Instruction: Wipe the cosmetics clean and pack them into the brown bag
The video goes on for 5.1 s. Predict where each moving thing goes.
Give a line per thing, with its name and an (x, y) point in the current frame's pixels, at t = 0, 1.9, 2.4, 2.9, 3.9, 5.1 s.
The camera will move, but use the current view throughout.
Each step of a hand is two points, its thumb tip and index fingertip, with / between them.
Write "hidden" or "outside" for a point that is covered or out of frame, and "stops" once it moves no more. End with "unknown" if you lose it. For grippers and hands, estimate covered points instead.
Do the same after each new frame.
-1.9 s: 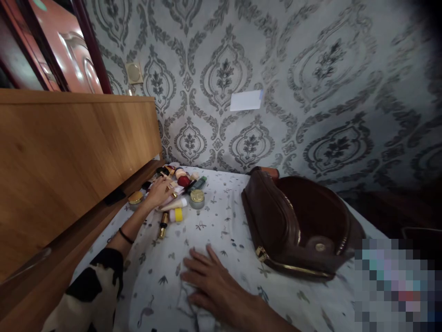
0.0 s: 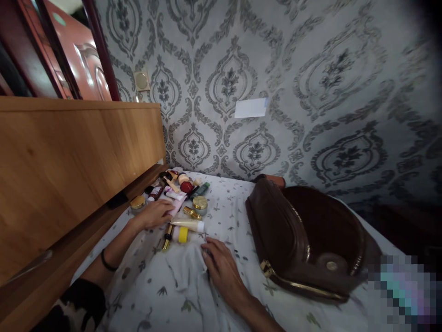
white wipe cloth: (186, 272) (186, 272) (186, 272) (186, 272) (202, 296) (211, 254)
square gold compact with black centre: hidden hidden hidden hidden (234, 242) (222, 250)
left hand: (171, 213)/(176, 211) (179, 190)/(179, 186) unknown
right hand: (206, 252)/(201, 247) (206, 252)/(200, 249) (207, 253)/(200, 250) (212, 244)/(205, 240) (237, 249)/(240, 253) (232, 253)/(222, 240)

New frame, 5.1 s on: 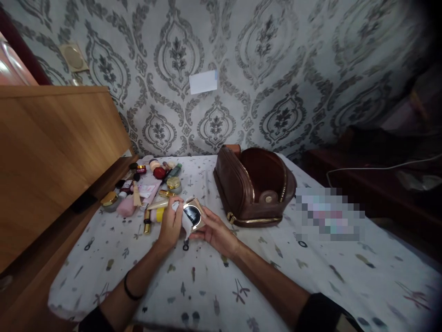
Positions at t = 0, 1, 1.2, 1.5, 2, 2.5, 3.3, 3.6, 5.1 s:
white wipe cloth: (184, 221) (188, 226) (184, 227) (183, 222) (183, 224) (179, 218) (181, 211) (174, 210) (175, 218)
square gold compact with black centre: (193, 215) (195, 217) (193, 225) (193, 219) (194, 216) (192, 226) (194, 217) (190, 221) (188, 223)
right hand: (200, 214)/(193, 208) (202, 211)/(197, 209) (198, 217)/(191, 215) (199, 216)/(196, 213) (198, 220)/(197, 209) (196, 221)/(196, 217) (201, 215)/(200, 211) (194, 227)/(192, 211) (195, 226)/(194, 211)

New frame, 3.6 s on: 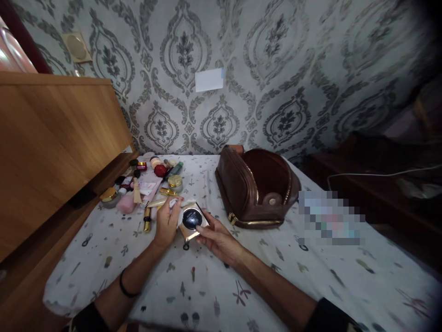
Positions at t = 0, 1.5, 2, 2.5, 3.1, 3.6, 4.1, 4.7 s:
white wipe cloth: (176, 208) (178, 216) (186, 216) (181, 213) (182, 215) (190, 210) (200, 214) (197, 215)
square gold compact with black centre: (192, 220) (190, 222) (204, 209) (197, 212) (199, 213) (205, 205) (208, 208) (211, 208)
left hand: (179, 200)/(183, 200) (180, 198)/(180, 209) (186, 203)/(189, 201) (183, 204)/(185, 197) (184, 202)/(187, 198) (197, 213)/(196, 199) (198, 220)/(204, 203) (201, 222)/(204, 204)
right hand: (197, 227)/(194, 210) (198, 225)/(197, 211) (203, 217)/(212, 207) (203, 214)/(201, 213) (208, 210)/(207, 210) (211, 210)/(212, 202) (202, 222)/(197, 204) (211, 214)/(207, 208)

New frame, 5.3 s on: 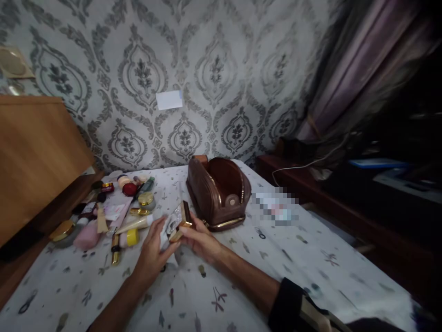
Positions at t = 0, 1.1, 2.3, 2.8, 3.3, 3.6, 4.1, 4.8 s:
white wipe cloth: (168, 240) (167, 236) hidden hidden (178, 244) (177, 247) (158, 248) (160, 241)
square gold compact with black centre: (179, 221) (201, 216) hidden hidden hidden hidden (215, 172) (215, 172)
right hand: (180, 230)/(178, 215) (198, 228)/(199, 215) (209, 175)/(210, 170) (208, 176)/(208, 171) (211, 176)/(211, 172) (210, 161)/(210, 163) (163, 248)/(151, 222) (165, 225)/(159, 228)

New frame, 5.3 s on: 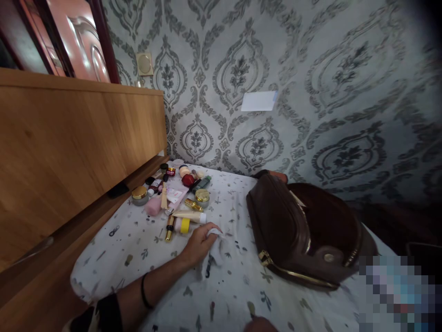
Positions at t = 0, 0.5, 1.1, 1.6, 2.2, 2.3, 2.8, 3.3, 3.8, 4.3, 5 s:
white wipe cloth: (211, 249) (212, 260) (215, 245) (213, 245) (212, 244) (213, 250) (210, 251) (210, 254) (210, 254) (217, 266) (215, 269)
red cream jar: (188, 180) (188, 180) (185, 179) (187, 172) (232, 228) (230, 232) (227, 234) (227, 237) (225, 236) (239, 249) (241, 256)
left hand: (217, 234)/(222, 235) (224, 235)/(224, 228) (215, 234)/(224, 231) (213, 232)/(221, 227) (214, 223)/(216, 215) (218, 225)/(222, 220) (222, 229)/(221, 220) (225, 231)/(224, 223) (223, 231)/(217, 225) (230, 242)/(222, 235) (227, 244)/(230, 234)

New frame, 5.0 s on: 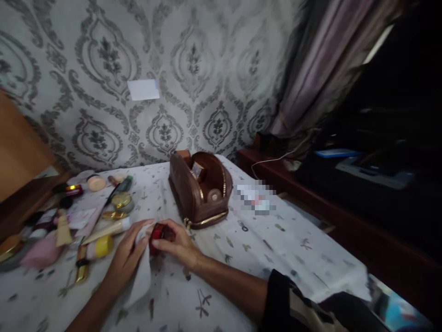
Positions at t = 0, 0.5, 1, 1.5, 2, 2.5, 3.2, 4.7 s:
white wipe cloth: (142, 267) (143, 267) (132, 260) (140, 257) (142, 255) (141, 252) (145, 256) (150, 253)
red cream jar: (161, 237) (152, 241) (144, 251) (151, 230) (156, 227) (158, 226) (159, 225) (152, 234)
left hand: (147, 235)/(152, 223) (142, 229)/(146, 234) (134, 226)/(132, 228) (150, 239)/(140, 215) (144, 242)/(144, 212) (143, 233)/(142, 234) (149, 239)/(150, 215) (140, 229)/(146, 222)
right hand: (152, 245)/(156, 230) (148, 259)/(154, 223) (141, 271)/(142, 237) (153, 235)/(158, 217) (157, 228)/(162, 214) (159, 226)/(164, 215) (160, 225)/(163, 214) (146, 254)/(149, 221)

